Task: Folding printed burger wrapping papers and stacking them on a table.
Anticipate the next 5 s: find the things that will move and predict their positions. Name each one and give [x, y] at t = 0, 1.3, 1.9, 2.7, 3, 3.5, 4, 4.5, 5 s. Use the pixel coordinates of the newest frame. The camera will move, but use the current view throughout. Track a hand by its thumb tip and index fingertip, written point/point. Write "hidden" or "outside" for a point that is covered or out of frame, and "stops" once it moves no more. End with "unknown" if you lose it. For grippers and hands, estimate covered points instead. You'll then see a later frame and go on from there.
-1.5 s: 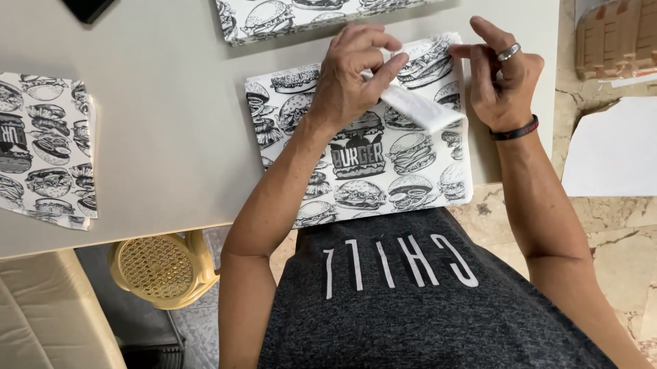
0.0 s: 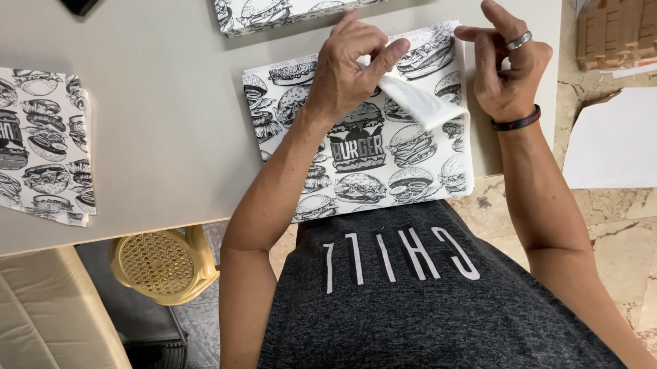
right hand: [486, 32]/[488, 3] [474, 34]/[474, 8] [483, 32]/[485, 4] [490, 30]/[495, 1] [480, 33]/[484, 5] [474, 39]/[498, 26] [503, 32]/outside [484, 40]/[474, 6] [510, 43]/[493, 5]

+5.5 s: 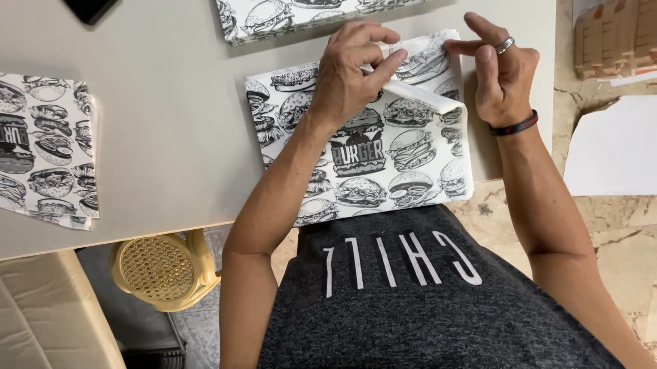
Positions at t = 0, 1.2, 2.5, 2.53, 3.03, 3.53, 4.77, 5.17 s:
right hand: [483, 47]/[471, 14] [481, 51]/[466, 19] [475, 65]/[455, 27] [476, 69]/[453, 29] [495, 49]/[476, 13] [472, 66]/[454, 26] [450, 61]/[456, 67] [454, 57]/[463, 70]

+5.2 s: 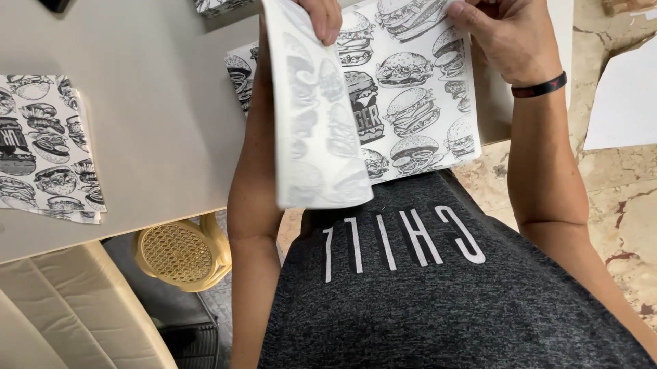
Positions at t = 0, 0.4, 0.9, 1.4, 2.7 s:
right hand: [450, 6]/[460, 20] [469, 1]/[500, 28] [446, 6]/[451, 21] [453, 1]/[465, 28] [444, 20]/[470, 38]

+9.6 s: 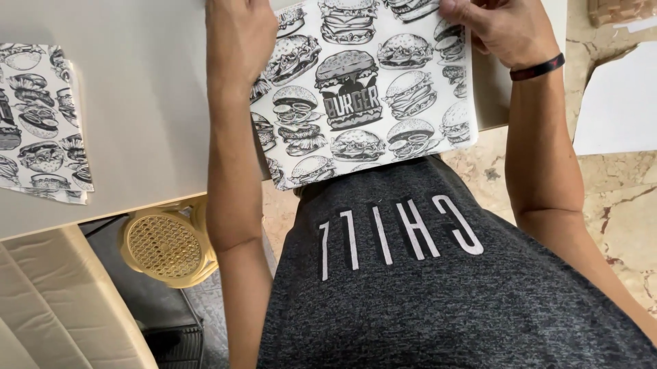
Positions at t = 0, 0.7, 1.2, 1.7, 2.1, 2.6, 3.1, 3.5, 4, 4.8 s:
stack of burger-print wrapping papers: [354, 86] [351, 75] [356, 82] [343, 80] [347, 71] [354, 75] stops
left hand: outside/[248, 7] [262, 27]/outside [363, 9]/[373, 4] [340, 4]/[367, 39] [385, 31]/[368, 36] [389, 32]/[378, 15] [389, 30]/[369, 38] [392, 35]/[371, 30] [380, 28]/[374, 36] [393, 40]/[377, 13]
right hand: [442, 3]/[463, 25] outside [437, 28]/[421, 23] outside outside outside outside [480, 3]/outside outside outside

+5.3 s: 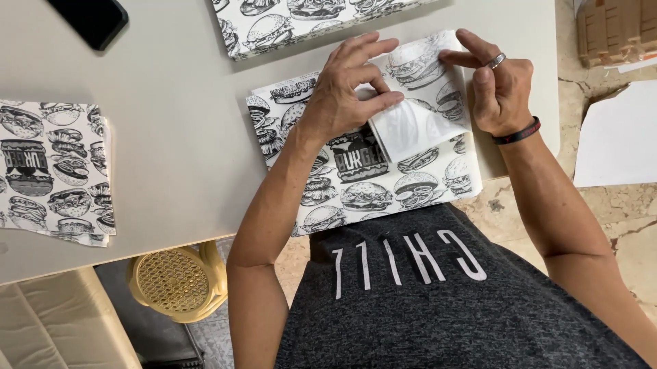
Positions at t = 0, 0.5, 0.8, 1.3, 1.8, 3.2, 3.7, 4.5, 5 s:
left hand: [400, 99]/[383, 100] [399, 103]/[391, 57] [392, 97]/[379, 108] [399, 102]/[385, 97] [393, 103]/[378, 106] [401, 99]/[384, 100] [402, 100]/[387, 70] [400, 96]/[384, 95] [396, 89]/[376, 106]
right hand: [481, 71]/[460, 34] [494, 67]/[474, 25] [482, 65]/[465, 28] [478, 90]/[458, 42] [486, 67]/[469, 26] [476, 66]/[461, 26] [490, 70]/[473, 27] [478, 73]/[463, 31] [483, 57]/[471, 19]

